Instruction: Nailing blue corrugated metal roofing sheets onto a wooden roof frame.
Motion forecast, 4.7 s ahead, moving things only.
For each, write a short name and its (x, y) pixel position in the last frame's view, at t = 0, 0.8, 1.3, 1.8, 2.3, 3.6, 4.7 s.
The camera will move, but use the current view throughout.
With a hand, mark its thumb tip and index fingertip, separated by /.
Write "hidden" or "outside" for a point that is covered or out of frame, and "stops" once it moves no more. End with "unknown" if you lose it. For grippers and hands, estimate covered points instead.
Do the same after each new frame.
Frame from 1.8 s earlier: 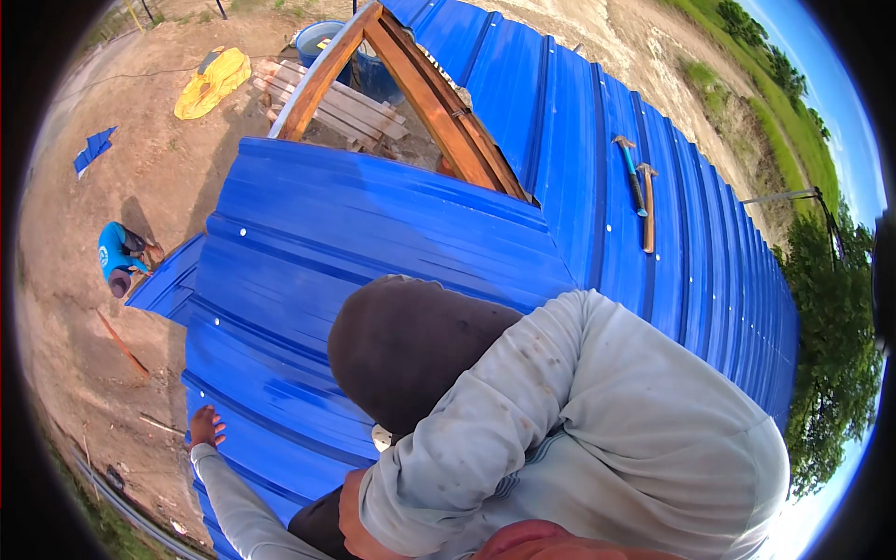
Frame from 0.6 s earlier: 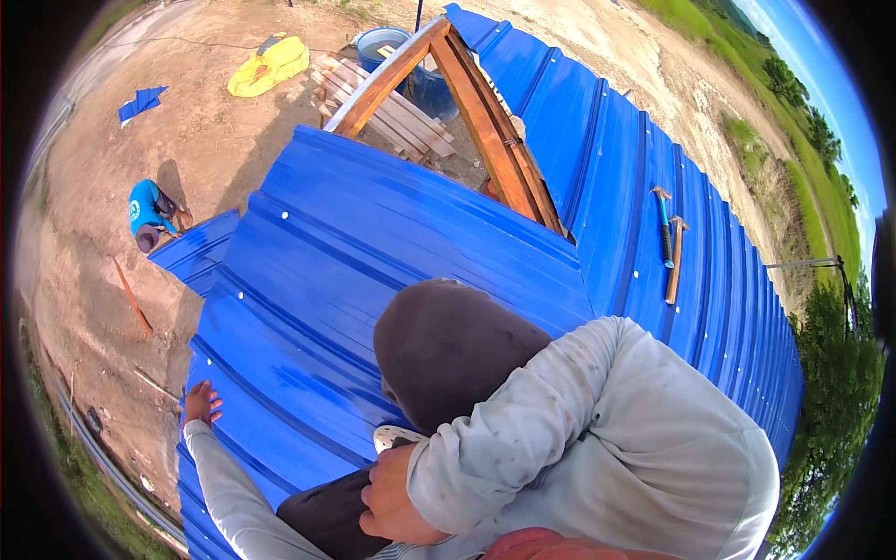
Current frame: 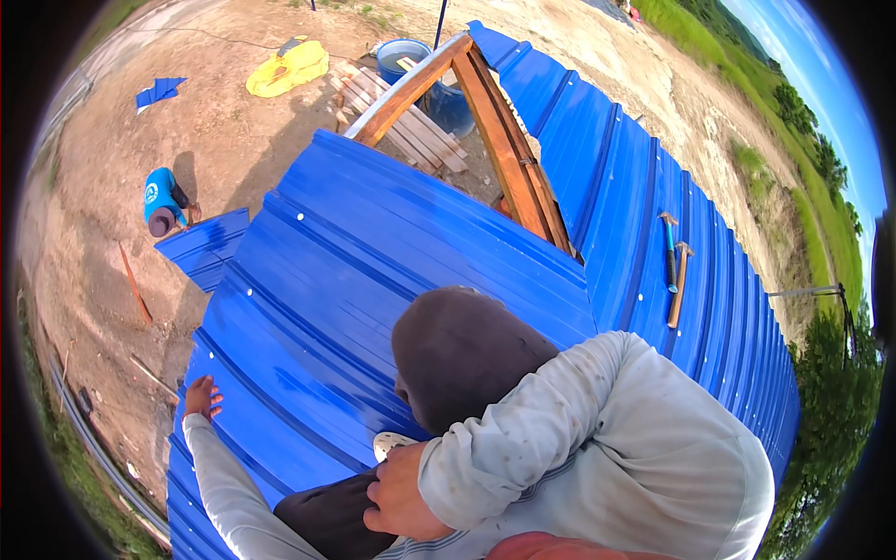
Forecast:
left hand: (208, 376)/(208, 375) (205, 374)/(206, 373) (202, 369)/(204, 368) (202, 373)/(204, 372) (202, 374)/(204, 373) (217, 358)/(218, 365) (222, 361)/(220, 364)
right hand: (414, 519)/(393, 505) (421, 518)/(401, 504) (419, 520)/(393, 505) (424, 517)/(402, 504) (423, 515)/(399, 504) (446, 511)/(395, 492) (437, 511)/(398, 487)

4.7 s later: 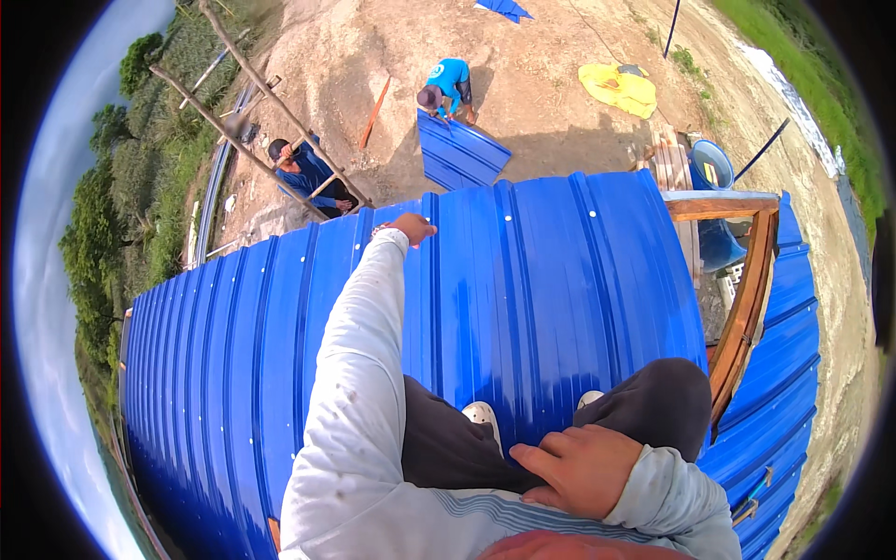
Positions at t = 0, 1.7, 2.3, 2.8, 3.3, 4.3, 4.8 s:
left hand: (436, 232)/(427, 232) (436, 231)/(430, 231) (435, 230)/(428, 230) (435, 229)/(427, 229) (432, 228)/(426, 229) (413, 224)/(410, 222) (413, 227)/(409, 226)
right hand: (527, 496)/(523, 454) (534, 501)/(525, 457) (532, 502)/(523, 459) (531, 504)/(525, 461) (528, 506)/(524, 464) (500, 493)/(504, 455) (700, 517)/(712, 514)

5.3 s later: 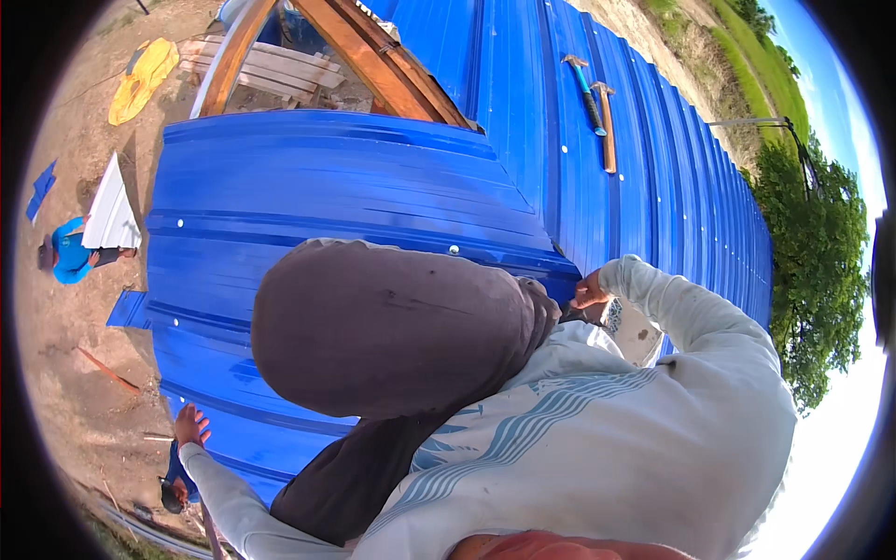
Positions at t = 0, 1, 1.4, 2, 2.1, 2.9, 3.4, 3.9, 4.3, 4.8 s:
left hand: (188, 402)/(190, 402) (177, 373)/(177, 374) (161, 383)/(159, 385) (134, 324)/(124, 326) (132, 315)/(122, 317) (228, 288)/(212, 306) (231, 290)/(217, 308) stops
right hand: (573, 306)/(578, 294) (421, 185)/(419, 169) (422, 224)/(416, 194) (423, 259)/(414, 209) (423, 260)/(413, 210) (425, 221)/(418, 201) (90, 98)/(82, 85) (155, 85)/(192, 50) (178, 130)/(204, 139) (199, 129)/(212, 112)

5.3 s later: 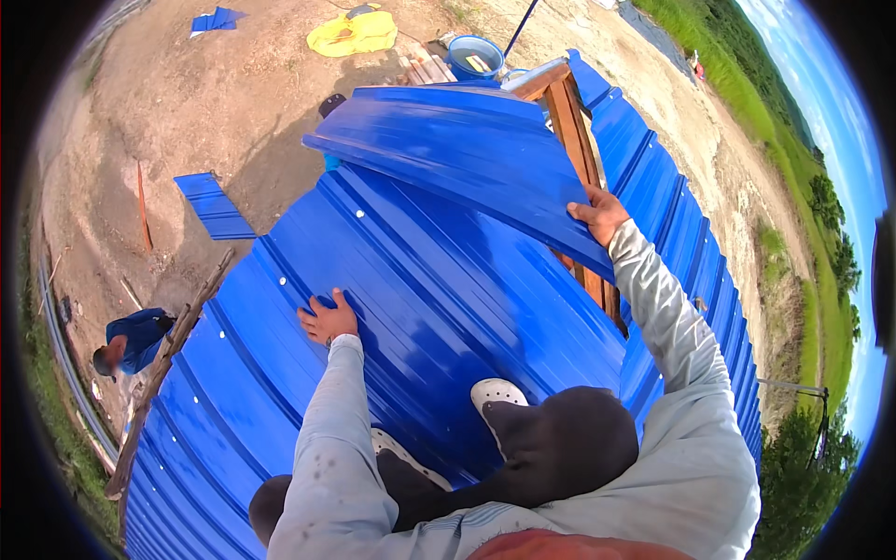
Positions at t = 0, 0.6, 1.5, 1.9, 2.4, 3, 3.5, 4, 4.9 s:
left hand: (336, 291)/(310, 299) (417, 218)/(427, 220) (492, 242)/(480, 244) (473, 238)/(459, 232) (542, 294)/(557, 261) (543, 293)/(550, 267) (542, 295)/(549, 270) (520, 287)/(519, 250) (506, 281)/(513, 240)
right hand: (567, 205)/(559, 198) (600, 326)/(597, 316) (590, 369)/(593, 368) (593, 326)/(598, 324) (592, 321)/(600, 316) (555, 313)/(572, 292) (562, 309)/(576, 290) (561, 311)/(577, 290) (579, 323)/(590, 305)

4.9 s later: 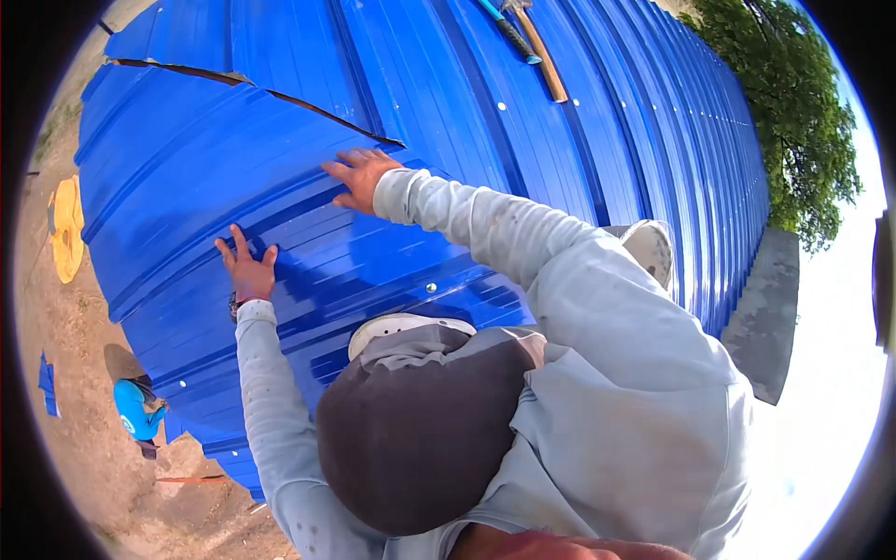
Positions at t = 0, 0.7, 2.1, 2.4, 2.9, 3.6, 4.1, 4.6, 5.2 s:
right hand: (344, 199)/(335, 167) (599, 260)/(601, 251) (619, 266)/(622, 266) (644, 254)/(643, 254) (594, 267)/(599, 265) (628, 249)/(625, 250) (613, 250)/(627, 265) (597, 139)/(609, 143) (548, 86)/(561, 87)

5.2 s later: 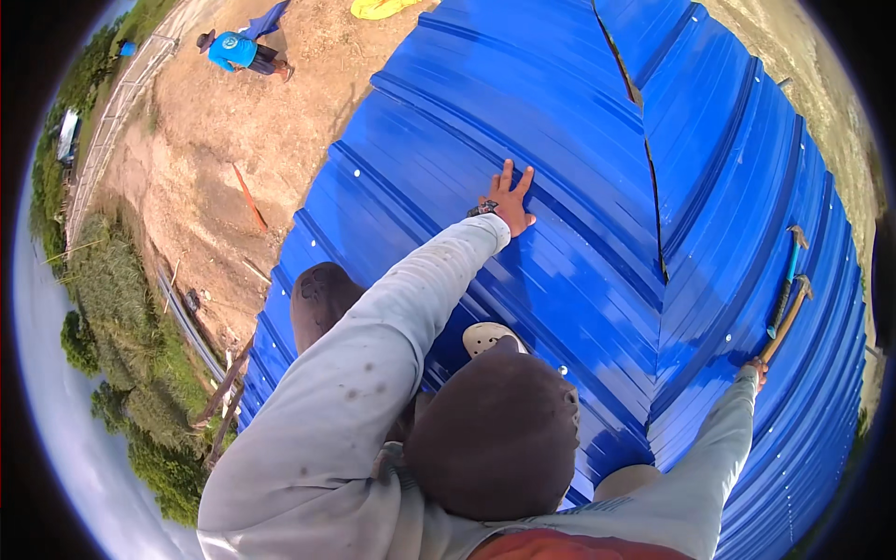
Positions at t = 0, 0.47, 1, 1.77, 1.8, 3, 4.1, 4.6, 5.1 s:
angle-cut blue corrugated roofing sheet: (539, 91) (539, 91) (539, 91) (539, 91) (539, 91) (539, 91) (539, 91) (539, 91) (512, 98)
wooden-handled claw hammer: (790, 318) (798, 315) (615, 240) (591, 258) (592, 259) (585, 247) (594, 255) (607, 268) (669, 239)
metal roofing nail: hidden hidden hidden hidden hidden (588, 283) (600, 300) (616, 313) (690, 286)
left hand: (531, 218)/(530, 169) (532, 218)/(531, 168) (535, 198)/(530, 173) (554, 209)/(531, 172) (554, 210)/(532, 173) (527, 195)/(537, 175) (479, 70)/(477, 62) (396, 89)/(386, 97) (377, 38)/(366, 43)
right hand: (755, 356)/(760, 367) (794, 342)/(784, 343) (666, 327)/(656, 313) (592, 274)/(619, 260) (586, 271)/(614, 259) (574, 277)/(595, 270) (590, 291)/(608, 289) (603, 307)/(621, 304) (660, 267)/(680, 277)

